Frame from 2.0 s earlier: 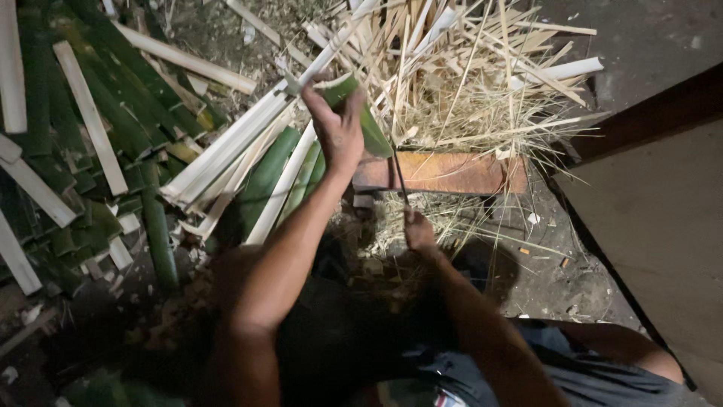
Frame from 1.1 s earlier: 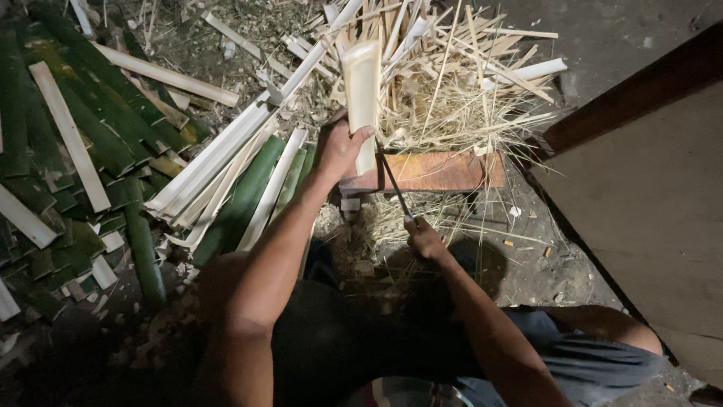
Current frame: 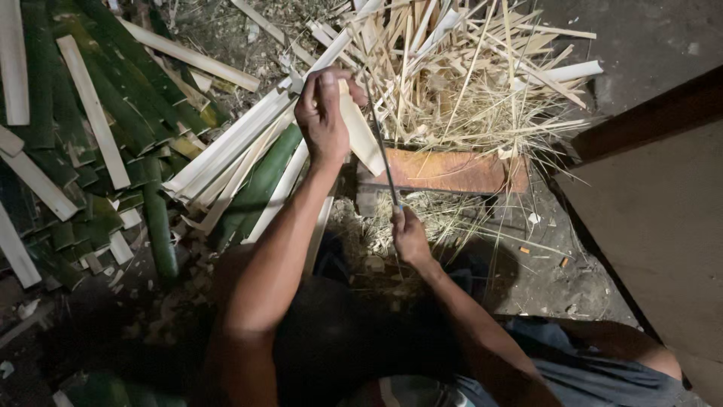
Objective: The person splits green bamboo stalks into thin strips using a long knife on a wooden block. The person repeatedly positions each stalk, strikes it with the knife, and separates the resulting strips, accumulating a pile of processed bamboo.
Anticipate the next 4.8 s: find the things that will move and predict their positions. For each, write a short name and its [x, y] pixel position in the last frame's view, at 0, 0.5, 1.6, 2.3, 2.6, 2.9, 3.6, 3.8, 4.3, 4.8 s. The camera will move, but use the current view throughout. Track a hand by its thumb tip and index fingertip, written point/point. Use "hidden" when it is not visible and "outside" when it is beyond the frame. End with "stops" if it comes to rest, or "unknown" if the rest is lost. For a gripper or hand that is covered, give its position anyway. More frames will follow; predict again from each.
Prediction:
long knife with blue handle: [383, 153] [379, 148] [393, 177] [323, 172] [285, 181] [269, 175] [292, 159] [300, 157] [370, 121] [511, 116]
green bamboo slat: [358, 128] [356, 106] [351, 114] [269, 142] [167, 124] hidden hidden hidden hidden hidden
wide green bamboo slat: [315, 167] [315, 167] [315, 167] [315, 167] [315, 167] [315, 167] [292, 190] [280, 192] [283, 106] [434, 134]
left hand: [329, 74]/[348, 72] [391, 99]/[348, 62] [364, 120]/[354, 111] [312, 201]/[299, 183] [222, 177]/[192, 166] [161, 183]/[148, 179] [300, 220]/[296, 218] [296, 212]/[284, 202] [318, 145]/[290, 132] [450, 142]/[428, 87]
right hand: [399, 211]/[396, 222] [403, 211]/[398, 224] [395, 227]/[396, 213] [351, 210]/[355, 223] [326, 214]/[333, 225] [312, 206]/[319, 220] [322, 199]/[331, 205] [330, 200]/[340, 206] [381, 187]/[386, 197] [494, 214]/[496, 193]

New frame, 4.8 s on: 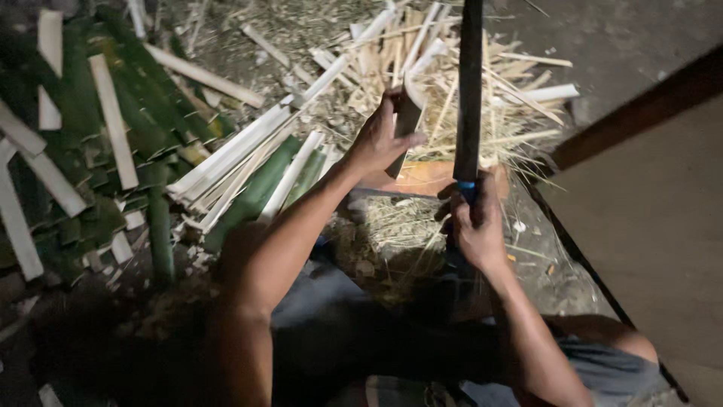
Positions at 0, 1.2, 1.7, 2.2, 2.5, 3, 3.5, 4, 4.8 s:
long knife with blue handle: [469, 107] [450, 108] [447, 95] [446, 97] [413, 122] [385, 167] [384, 149] [383, 166] [378, 89]
wide green bamboo slat: [406, 127] [432, 155] [436, 148] [424, 134] [422, 138] [390, 103] [366, 95] [356, 93] [348, 76]
left hand: [424, 138]/[403, 90] [421, 148]/[434, 137] [431, 166]/[430, 121] [419, 2]/outside [398, 26]/[391, 38] [389, 82]/[395, 61] [374, 39]/[382, 21] [365, 38]/[374, 41] [348, 56]/[350, 68]
right hand: [459, 195]/[461, 177] [497, 213]/[493, 177] [482, 193]/[492, 180] [465, 171]/[478, 155] [452, 176]/[458, 164] [387, 186]/[396, 180] [390, 172]/[392, 169] [389, 180]/[391, 185] [396, 157]/[403, 158]

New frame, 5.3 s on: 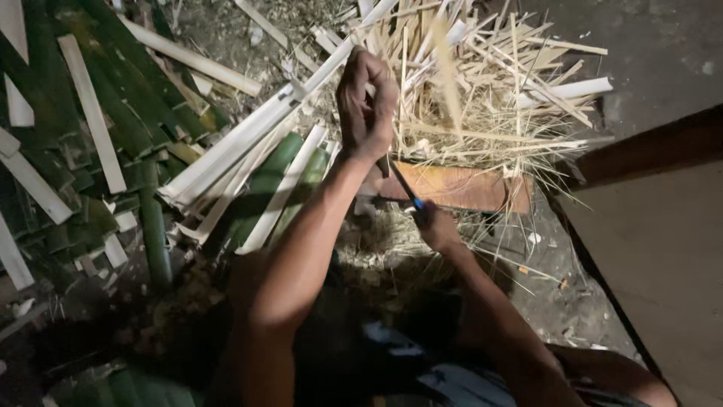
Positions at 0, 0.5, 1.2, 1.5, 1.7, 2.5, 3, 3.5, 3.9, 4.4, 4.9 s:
long knife with blue handle: [399, 177] [445, 151] [409, 141] [414, 192] [402, 148] [384, 151] [393, 148] [400, 158] [392, 149] [404, 143] [403, 161]
wide green bamboo slat: [375, 119] [376, 141] [388, 160] [387, 160] [387, 156] [364, 150] [377, 157] [385, 157] [378, 153] [382, 149] [381, 145]
left hand: [390, 84]/[383, 90] [366, 81]/[360, 67] [410, 133]/[398, 122] [403, 124]/[391, 114] [399, 121]/[390, 112] [347, 107]/[344, 102] [372, 121]/[374, 119] [403, 115]/[381, 102] [387, 114]/[369, 108] [408, 118]/[385, 104] [399, 108]/[354, 79]
right hand: [416, 214]/[424, 210] [462, 214]/[468, 215] [433, 228]/[423, 235] [424, 227]/[424, 238] [426, 220]/[417, 232] [391, 213]/[388, 218] [413, 238]/[406, 244] [420, 229]/[412, 240] [407, 225]/[399, 233] [429, 231]/[419, 239] [421, 219]/[415, 229]

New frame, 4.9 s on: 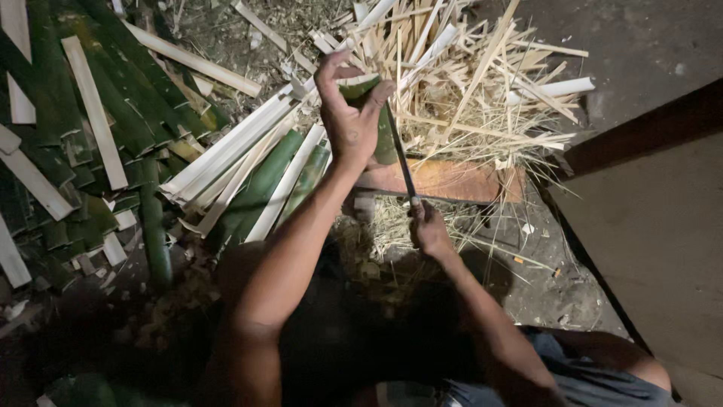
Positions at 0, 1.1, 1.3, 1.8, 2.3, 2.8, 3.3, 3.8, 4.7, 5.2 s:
long knife with blue handle: [399, 149] [412, 195] [411, 190] [405, 158] [403, 182] [400, 187] [392, 168] [390, 166] [309, 181] [291, 171]
wide green bamboo slat: [378, 122] [383, 94] [410, 85] [381, 125] [365, 141] [364, 139] [359, 116] [329, 109] [176, 153] hidden
left hand: [395, 86]/[352, 58] [375, 82]/[353, 55] [407, 124]/[397, 104] [384, 82]/[382, 73] [339, 86]/[353, 101] [350, 97]/[351, 89] [370, 99]/[319, 63] [340, 98]/[299, 83] [274, 243]/[268, 238] [257, 261]/[252, 259]
right hand: [416, 204]/[411, 215] [421, 225]/[419, 238] [422, 225]/[418, 240] [420, 218]/[416, 226] [406, 213]/[409, 225] [405, 222]/[407, 234] [398, 208]/[396, 217] [395, 204]/[396, 212] [339, 220]/[340, 229] [324, 198]/[317, 207]

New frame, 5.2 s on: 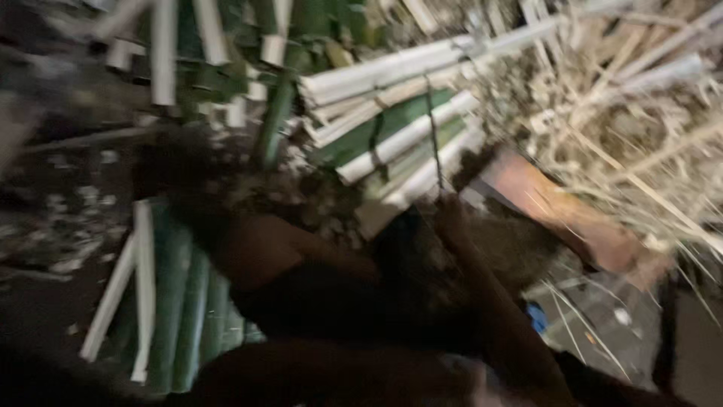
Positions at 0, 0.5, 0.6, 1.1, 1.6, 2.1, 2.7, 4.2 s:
long knife with blue handle: [435, 153] [452, 168] [474, 180] [534, 201] [655, 257] outside outside [713, 228]
yellowish-green bamboo slat: [416, 156] [416, 156] [411, 166] [438, 151] [627, 146] [634, 273] [637, 287] [620, 234]
left hand: [357, 216]/[352, 211] [387, 178]/[384, 174] [394, 184]/[391, 170] [436, 175]/[423, 148] [612, 193]/[601, 157] [631, 274]/[666, 269] [624, 278]/[671, 275] outside
right hand: [450, 196]/[437, 200] [447, 215]/[442, 220] [465, 231]/[465, 232] [508, 256]/[514, 251] [589, 331]/[607, 323] [684, 402]/[713, 365] [677, 391]/[691, 368] [661, 320]/[676, 307]

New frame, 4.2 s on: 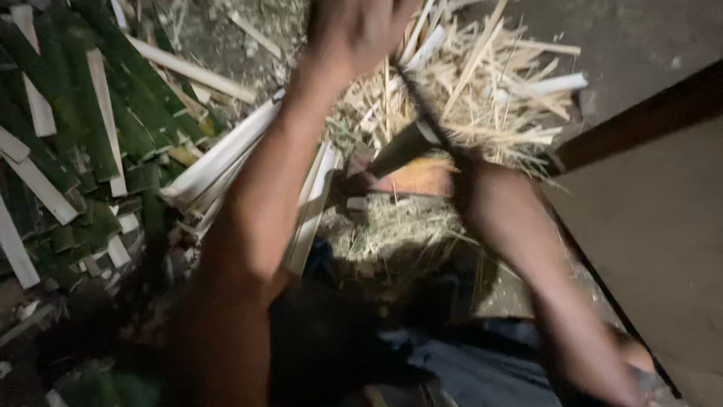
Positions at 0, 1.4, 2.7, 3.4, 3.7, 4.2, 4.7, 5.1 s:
long knife with blue handle: [427, 115] [395, 162] [379, 157] [397, 159] [386, 134] [391, 189] [386, 178] [380, 136]
yellowish-green bamboo slat: [399, 150] [370, 106] [349, 117] [361, 127] [367, 143] [357, 148] [348, 136] [360, 136]
left hand: [405, 18]/[388, 7] [384, 63]/[382, 37] [354, 80]/[356, 85] [361, 80]/[359, 71] [375, 112]/[369, 105] [357, 110]/[351, 101] [331, 91]/[333, 79] [372, 110]/[365, 98]
right hand: [447, 192]/[454, 177] [400, 181]/[405, 172] [391, 194]/[396, 190] [414, 224]/[420, 219] [411, 216]/[400, 221] [407, 221]/[406, 232] [389, 215]/[389, 225] [399, 222]/[392, 231]

